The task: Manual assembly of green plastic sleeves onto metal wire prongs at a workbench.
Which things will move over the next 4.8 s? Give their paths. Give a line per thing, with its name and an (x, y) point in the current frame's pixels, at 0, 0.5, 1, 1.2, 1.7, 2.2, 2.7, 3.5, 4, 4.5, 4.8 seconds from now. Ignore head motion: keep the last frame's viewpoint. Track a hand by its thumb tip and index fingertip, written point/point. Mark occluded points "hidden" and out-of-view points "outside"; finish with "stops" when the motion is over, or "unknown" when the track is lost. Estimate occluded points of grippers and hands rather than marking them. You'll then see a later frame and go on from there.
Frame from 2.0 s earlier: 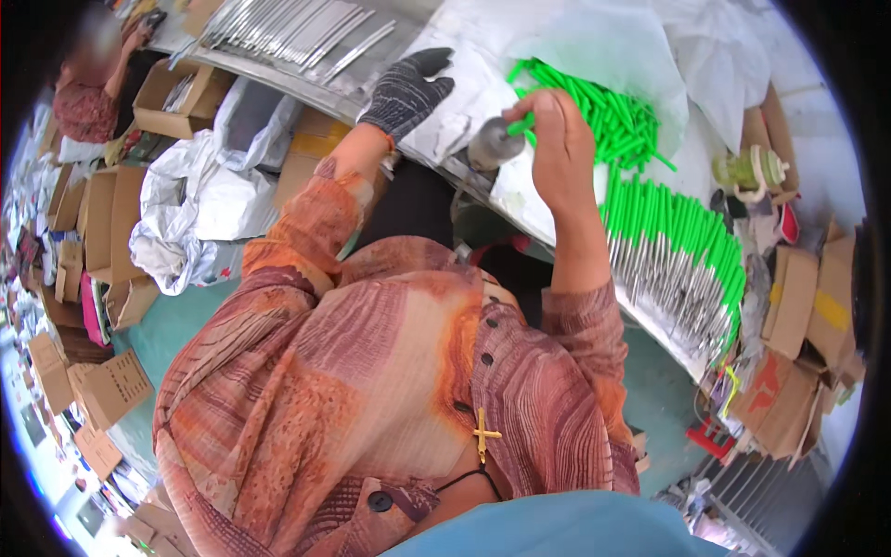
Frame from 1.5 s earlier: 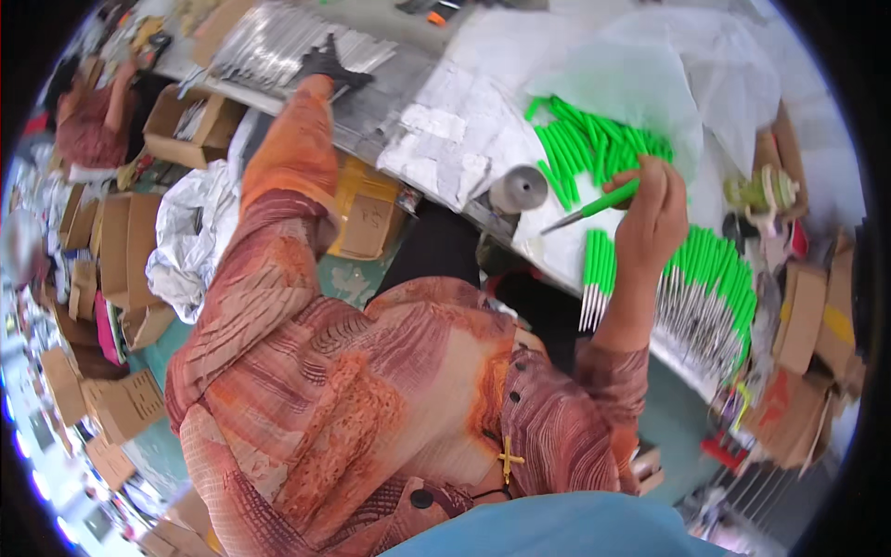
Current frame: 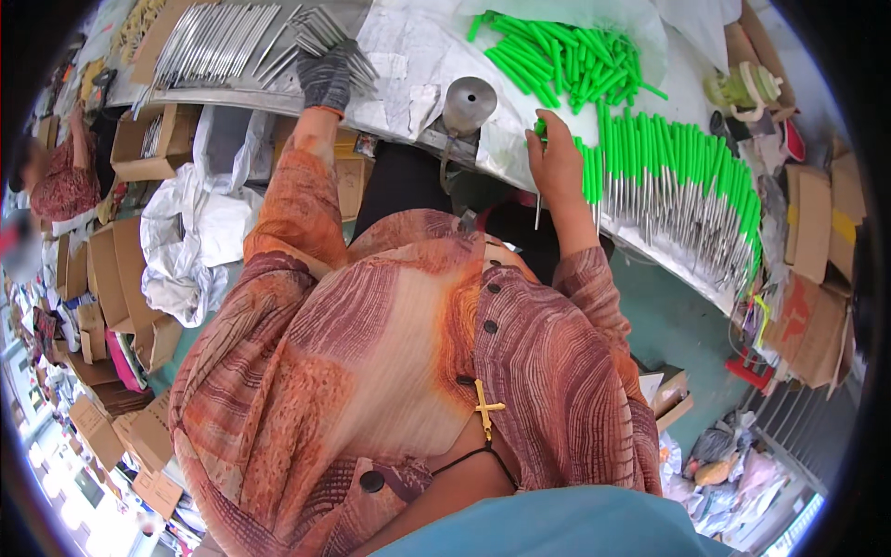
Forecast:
bundle of metal prongs: (329, 47) (398, 72) (451, 91) (452, 82) (442, 94) (411, 91) (386, 80) (450, 77) (445, 90) (443, 98) (420, 95)
green plastic sleeve: (540, 131) (551, 168) stops
green plastic sleeve: hidden hidden (589, 59) (580, 46) (493, 67) (488, 86) (517, 103) (555, 129) stops
green plastic sleeve: hidden hidden hidden hidden hidden hidden hidden (595, 57) (537, 44) (491, 78) (487, 78)
tapered metal prong: hidden (443, 67) (488, 55) (499, 59) (478, 84) (478, 98) (514, 143) stops
tapered metal prong: hidden hidden hidden hidden hidden hidden (427, 79) (496, 65) (487, 75) (483, 91) (480, 101)
left hand: (349, 41)/(328, 26) (410, 48)/(410, 40) (481, 75)/(472, 59) (479, 74)/(471, 59) (471, 74)/(473, 66) (411, 64)/(422, 56) (402, 70)/(402, 56) (485, 76)/(477, 58) (466, 65)/(476, 67) (457, 60)/(469, 63) (422, 62)/(435, 57)
right hand: (532, 133)/(543, 113) (568, 155)/(569, 133) (584, 63)/(625, 40) (580, 47)/(629, 25) (503, 43)/(506, 1) (499, 45)/(489, 56) (546, 89)/(554, 85) (582, 56)/(638, 38) (536, 21)/outside (494, 41)/(492, 32) (492, 48)/(493, 42)

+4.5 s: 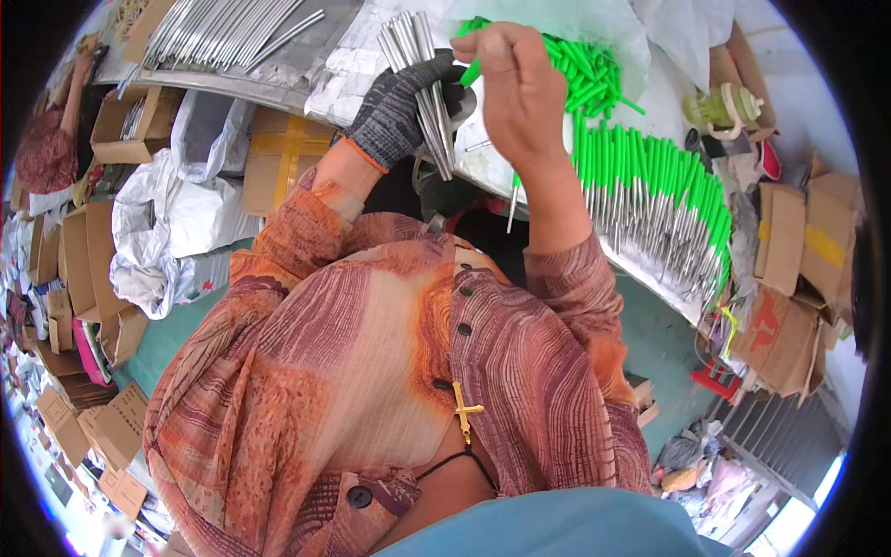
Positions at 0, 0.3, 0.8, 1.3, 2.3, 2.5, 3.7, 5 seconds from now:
bundle of metal prongs: (422, 91) (397, 87) (382, 94) (362, 72) (426, 75) (426, 78) (364, 91) (423, 77)
green plastic sleeve: (472, 71) (465, 72) (560, 109) (554, 122) (536, 157) stops
green plastic sleeve: hidden hidden hidden hidden (559, 60) (542, 34) hidden hidden
tapered metal prong: (458, 84) (454, 93) (489, 144) (520, 194) stops
tapered metal prong: hidden hidden (414, 106) (409, 64) (475, 64) (473, 67) hidden (492, 162)
tapered metal prong: hidden hidden hidden hidden hidden hidden (403, 77) (472, 70)
left hand: (439, 57)/(450, 61) (405, 57)/(418, 54) (387, 63)/(397, 58) (384, 48)/(381, 43) (465, 76)/(463, 67) (464, 76)/(465, 68) (376, 57)/(379, 52) (461, 74)/(463, 67)
right hand: (477, 36)/(477, 28) (475, 44)/(476, 40) (561, 69)/(575, 59) (515, 107)/(523, 102) (576, 55)/(600, 39) (548, 21)/outside (542, 100)/(551, 102) (507, 49)/outside

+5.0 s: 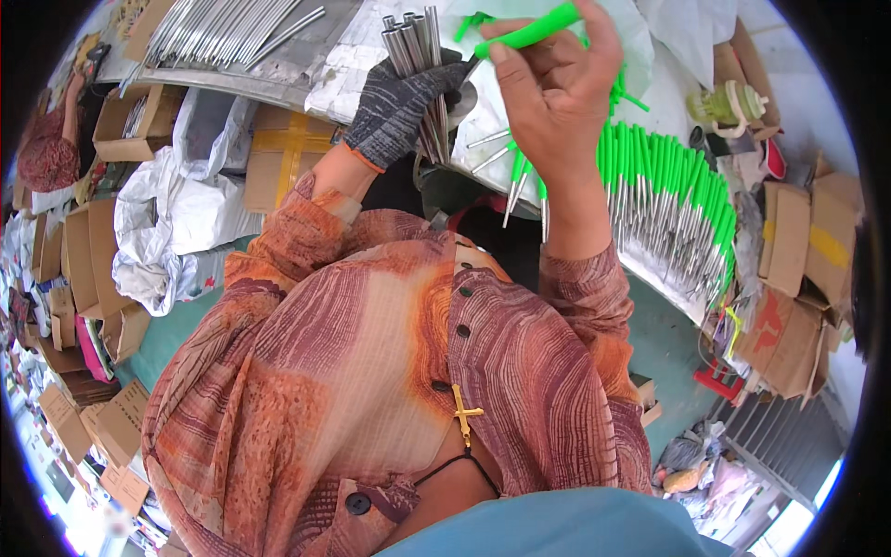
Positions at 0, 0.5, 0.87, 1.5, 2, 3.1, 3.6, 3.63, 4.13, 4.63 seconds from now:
bundle of metal prongs: (420, 77) (414, 89) (385, 91) (361, 69) (417, 69) (391, 98) (359, 96) (359, 97) (354, 91) (362, 94)
green plastic sleeve: (529, 32) (470, 68) (466, 82) (518, 118) stops
tapered metal prong: (468, 68) (452, 89) (464, 111) (475, 134) (480, 145) stops
tapered metal prong: hidden hidden (417, 108) (409, 64) (467, 59) (457, 96) (459, 86) (470, 69) hidden hidden
green plastic sleeve: hidden hidden hidden hidden (567, 59) (465, 78) (477, 61) (506, 48) hidden hidden
left hand: (458, 73)/(461, 66) (431, 71)/(442, 68) (399, 55)/(407, 54) (389, 42)/(381, 36) (457, 73)/(452, 58) (391, 60)/(403, 59) (360, 56)/(369, 56) (363, 55)/(371, 54) (355, 49)/(359, 47) (363, 51)/(368, 51)
right hand: (502, 46)/outside (491, 25)/(469, 34) (488, 45)/(481, 42) (518, 99)/(527, 87) (561, 57)/(590, 38) (476, 40)/(453, 59) (523, 17)/(530, 19) (559, 15)/(564, 20) (541, 153)/(576, 164) (511, 154)/(568, 146)

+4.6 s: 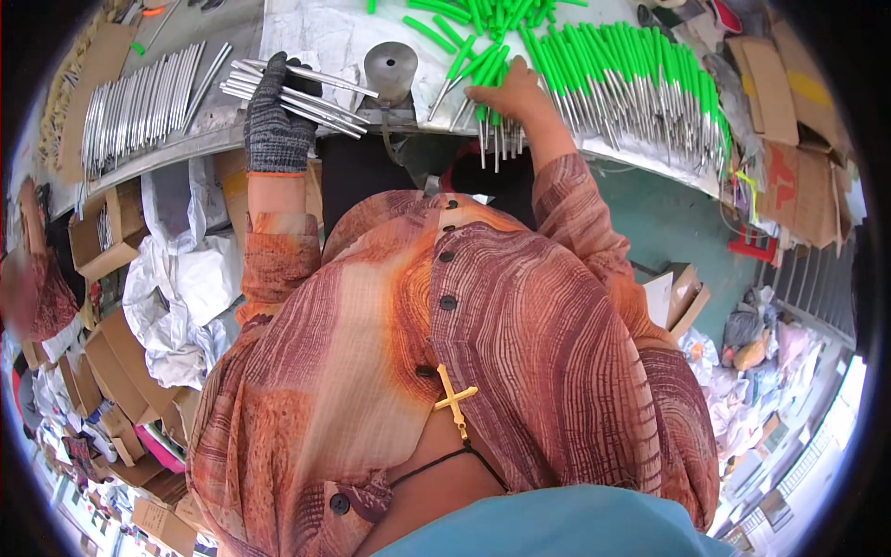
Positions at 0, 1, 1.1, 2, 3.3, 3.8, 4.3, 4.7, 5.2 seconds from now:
bundle of metal prongs: (297, 100) (291, 99) (293, 99) (288, 104) (284, 105) (280, 96) (273, 62) (337, 42) (337, 56)
green plastic sleeve: (461, 57) (461, 57) (461, 57) (461, 57) (503, 55) hidden hidden hidden hidden
green plastic sleeve: hidden hidden hidden hidden hidden hidden (470, 32) outside outside
tapered metal prong: (315, 77) (311, 78) (312, 79) (302, 88) (305, 79) (310, 64) (334, 44) (388, 18) (377, 34)
bunch of green-sleeved prongs: (501, 118) (529, 80) (531, 76) (673, 65) hidden hidden hidden hidden hidden
left hand: (278, 62)/(283, 60) (274, 60)/(277, 59) (273, 62)/(277, 61) (265, 69)/(268, 65) (266, 67)/(266, 68) (267, 60)/(262, 58) (324, 39)/(303, 49) (383, 40)/(374, 29) (376, 41)/(374, 30)
right hand: (468, 93)/(520, 65) (507, 66)/(545, 25) (511, 60)/(551, 19) (661, 56)/(687, 49) (498, 72)/(525, 52) (599, 34)/(612, 20) (482, 34)/(482, 20) outside outside

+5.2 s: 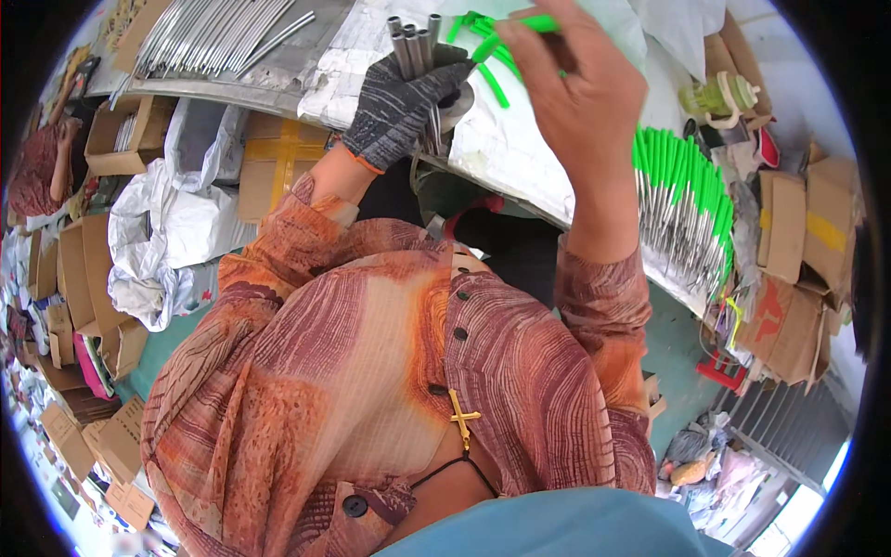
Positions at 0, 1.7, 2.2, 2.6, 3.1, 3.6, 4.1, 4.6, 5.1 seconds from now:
bundle of metal prongs: (418, 72) (357, 69) (422, 67) (413, 73) (363, 79) (336, 81) (338, 80) (356, 50) (421, 66)
green plastic sleeve: (494, 85) (498, 81) (565, 43) (487, 49) (644, 107) (695, 139) hidden hidden hidden
green plastic sleeve: hidden hidden hidden hidden hidden hidden hidden (557, 88) (523, 70)
tapered metal prong: hidden (399, 52) (476, 60) (460, 80) hidden hidden hidden hidden hidden
tapered metal prong: hidden hidden hidden hidden hidden (371, 82) (387, 69) (419, 59) (478, 60)
left hand: (458, 75)/(460, 64) (391, 44)/(376, 20) (462, 83)/(462, 65) (455, 81)/(457, 69) (384, 55)/(384, 56) (346, 46)/(355, 42) (346, 43)/(353, 39) (402, 48)/(398, 26) (459, 74)/(468, 62)
right hand: (537, 19)/(541, 18) (505, 92)/(513, 65) (546, 45)/(617, 37) (494, 30)/(494, 7) (469, 41)/(447, 47) (680, 143)/(695, 139) (554, 73)/(578, 75) (552, 86)/(588, 69) (529, 89)/(530, 73)

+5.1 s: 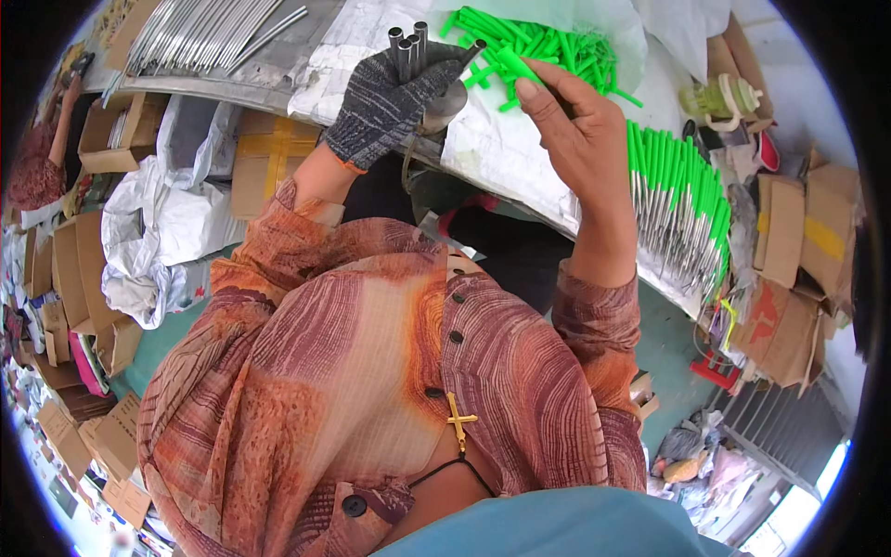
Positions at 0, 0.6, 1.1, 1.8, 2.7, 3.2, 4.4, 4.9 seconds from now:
bundle of metal prongs: (409, 63) (408, 65) (373, 91) (336, 77) (394, 66) (406, 59) (345, 91) (338, 91)
green plastic sleeve: (517, 67) (470, 45) hidden hidden hidden hidden hidden hidden
green plastic sleeve: hidden hidden hidden hidden (503, 75) (562, 67) hidden (699, 113)
tapered metal prong: (469, 56) (450, 70) hidden hidden hidden hidden hidden hidden
tapered metal prong: hidden hidden hidden (377, 72) (450, 59) (464, 57) hidden hidden
left hand: (449, 71)/(459, 58) (450, 77)/(455, 62) (376, 46)/(397, 57) (338, 25)/(356, 24) (431, 79)/(435, 60) (448, 72)/(452, 61) (342, 39)/(376, 51) (335, 35)/(368, 44)
right hand: (523, 87)/(524, 70) outside (451, 36)/(439, 40) (637, 124)/(650, 119) (489, 84)/(529, 77) (573, 57)/(597, 53) (462, 31)/(437, 49) (688, 121)/(693, 117)

